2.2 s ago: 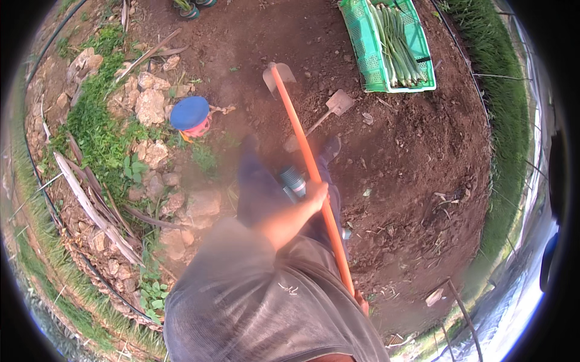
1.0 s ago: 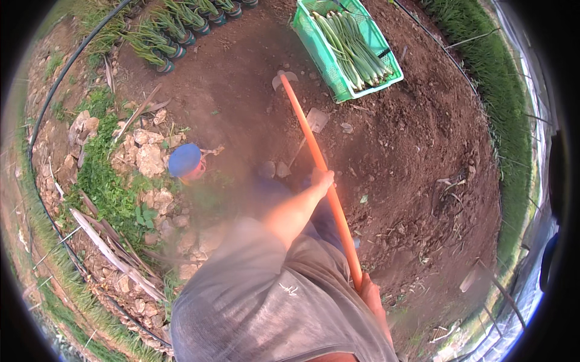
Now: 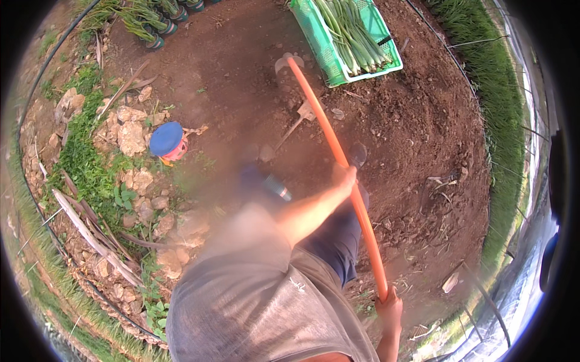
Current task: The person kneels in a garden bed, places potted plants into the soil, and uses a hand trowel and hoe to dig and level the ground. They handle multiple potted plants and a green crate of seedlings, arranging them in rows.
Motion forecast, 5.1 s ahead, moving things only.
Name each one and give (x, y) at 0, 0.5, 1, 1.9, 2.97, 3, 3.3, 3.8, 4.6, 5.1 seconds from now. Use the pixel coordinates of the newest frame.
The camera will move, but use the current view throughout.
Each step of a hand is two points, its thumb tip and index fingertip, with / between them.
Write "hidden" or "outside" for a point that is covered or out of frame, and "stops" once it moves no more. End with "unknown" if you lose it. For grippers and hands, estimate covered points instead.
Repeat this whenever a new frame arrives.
hoe with long orange handle: (333, 140) (269, 134) (298, 135) (225, 142) (239, 162) (246, 165) (273, 170) (294, 146) (313, 123) (362, 101)
left hand: (353, 169)/(351, 172) (291, 144)/(289, 148) (328, 168)/(329, 171) (250, 148)/(249, 150) (267, 169)/(266, 173) (272, 172)/(271, 175) (298, 174)/(297, 175) (301, 146)/(299, 147) (327, 119)/(327, 119) (416, 95)/(409, 101)
right hand: (379, 300)/(387, 293) (331, 258)/(340, 247) (366, 271)/(372, 263) (298, 235)/(304, 220) (339, 251)/(340, 240) (345, 252)/(346, 242) (392, 245)/(390, 235) (411, 191)/(406, 177) (447, 135)/(443, 122) (505, 121)/(500, 109)

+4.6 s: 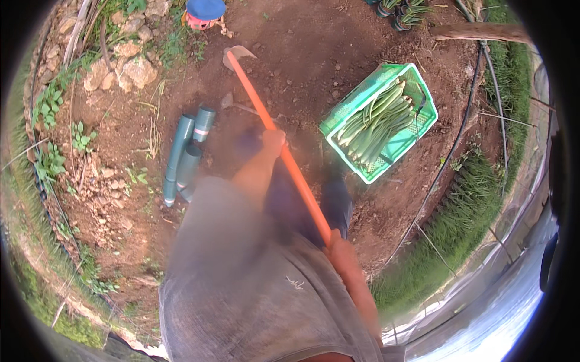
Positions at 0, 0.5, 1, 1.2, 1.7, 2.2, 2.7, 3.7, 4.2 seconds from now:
hoe with long orange handle: (268, 123) (313, 158) (280, 101) (299, 111) (317, 150) (296, 129) (303, 143) (289, 159) (243, 96)
left hand: (282, 134)/(281, 134) (345, 206)/(337, 200) (299, 119)/(289, 118) (316, 131)/(305, 128) (346, 201)/(344, 202) (310, 141)/(310, 144) (338, 191)/(336, 193) (334, 212)/(331, 212) (259, 103)/(257, 105)
right hand: (321, 248)/(331, 239) (372, 300)/(380, 291) (324, 205)/(332, 197) (343, 235)/(350, 226) (361, 296)/(369, 290) (341, 249)/(349, 241) (364, 286)/(372, 278) (368, 293)/(376, 286) (302, 195)/(309, 188)

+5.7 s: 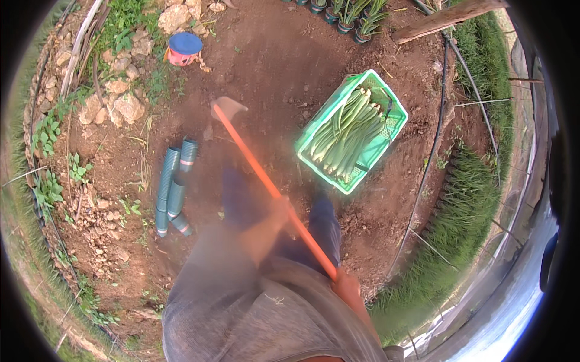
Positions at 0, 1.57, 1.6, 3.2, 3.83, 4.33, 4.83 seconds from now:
hoe with long orange handle: (263, 176) (193, 146) (188, 146) (177, 11) (192, 16) outside (213, 7)
left hand: (288, 199)/(287, 200) (192, 164)/(195, 170) (189, 162)/(192, 168) (231, 34)/(232, 40) (227, 56)/(228, 59) (222, 29)/(222, 33) (215, 42)/(215, 44)
right hand: (334, 282)/(339, 274) (344, 203)/(347, 201) (339, 197)/(343, 194) outside outside unknown

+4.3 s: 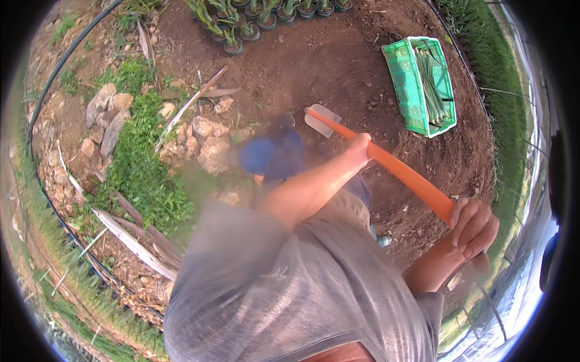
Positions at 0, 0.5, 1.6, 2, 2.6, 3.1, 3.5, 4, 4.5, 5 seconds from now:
hoe with long orange handle: (377, 154) (339, 127) (373, 81) (364, 80) (372, 103) (363, 103) (370, 103) (377, 113) (370, 112) (375, 75)
left hand: (368, 136)/(365, 136) (345, 142)/(340, 141) (364, 103)/(362, 103) (354, 112)/(353, 112) (358, 146)/(356, 146) (354, 134)/(353, 134) (361, 133)/(359, 134) (367, 147)/(366, 147) (363, 147)/(362, 147) (366, 99)/(365, 100)
right hand: (476, 277)/(466, 253) (377, 251)/(381, 238) (348, 183)/(366, 168) (338, 196)/(351, 187) (344, 226)/(357, 214) (356, 226)/(368, 213) (353, 231)/(368, 213) (357, 238)/(371, 219) (353, 243)/(366, 228) (370, 187)/(382, 173)

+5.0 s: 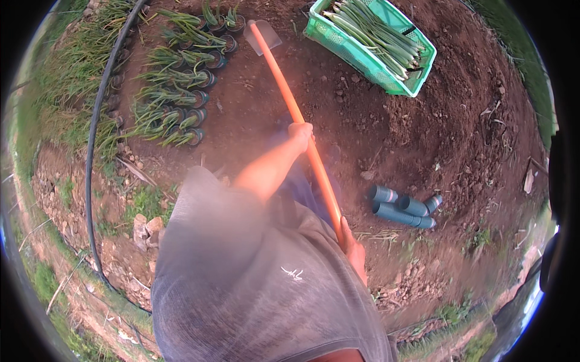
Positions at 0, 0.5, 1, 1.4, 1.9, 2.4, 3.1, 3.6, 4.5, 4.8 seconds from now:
hoe with long orange handle: (295, 113) (292, 135) (350, 166) (350, 177) (330, 181) (287, 182) (272, 193) (288, 192) (312, 204) (315, 203)
left hand: (311, 131)/(311, 134) (315, 160)/(314, 162) (367, 186)/(368, 187) (372, 195)/(373, 198) (355, 195)/(356, 195) (315, 186)/(316, 188) (300, 195)/(301, 197) (324, 203)/(324, 206) (349, 223)/(349, 224) (339, 208)/(339, 210)
right hand: (336, 249)/(347, 225) (340, 271)/(350, 250) (394, 282)/(401, 264) (399, 283)/(406, 265) (387, 280)/(390, 261) (363, 272)/(364, 255) (354, 276)/(354, 258) (366, 287)/(363, 270) (380, 291)/(380, 277) (378, 285)/(379, 270)

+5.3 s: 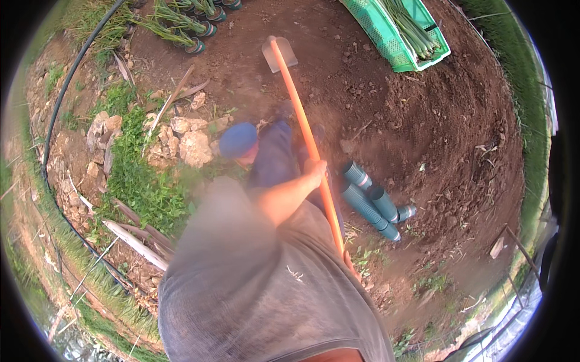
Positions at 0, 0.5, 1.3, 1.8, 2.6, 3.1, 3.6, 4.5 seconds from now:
hoe with long orange handle: (306, 129) (326, 121) (297, 132) (324, 124) (331, 137) (330, 163) (323, 166) (326, 167)
left hand: (324, 163)/(324, 165) (331, 138)/(333, 141) (299, 167)/(299, 170) (323, 145)/(324, 148) (335, 161)/(335, 165) (335, 208)/(333, 209) (331, 203)/(329, 206) (339, 182)/(338, 182)
right hand: (337, 269)/(349, 248) (320, 252)/(338, 232) (273, 272)/(295, 258) (306, 249)/(323, 231) (332, 261)/(342, 249) (329, 294)/(335, 291) (333, 292)/(340, 286) (375, 275)/(375, 264)

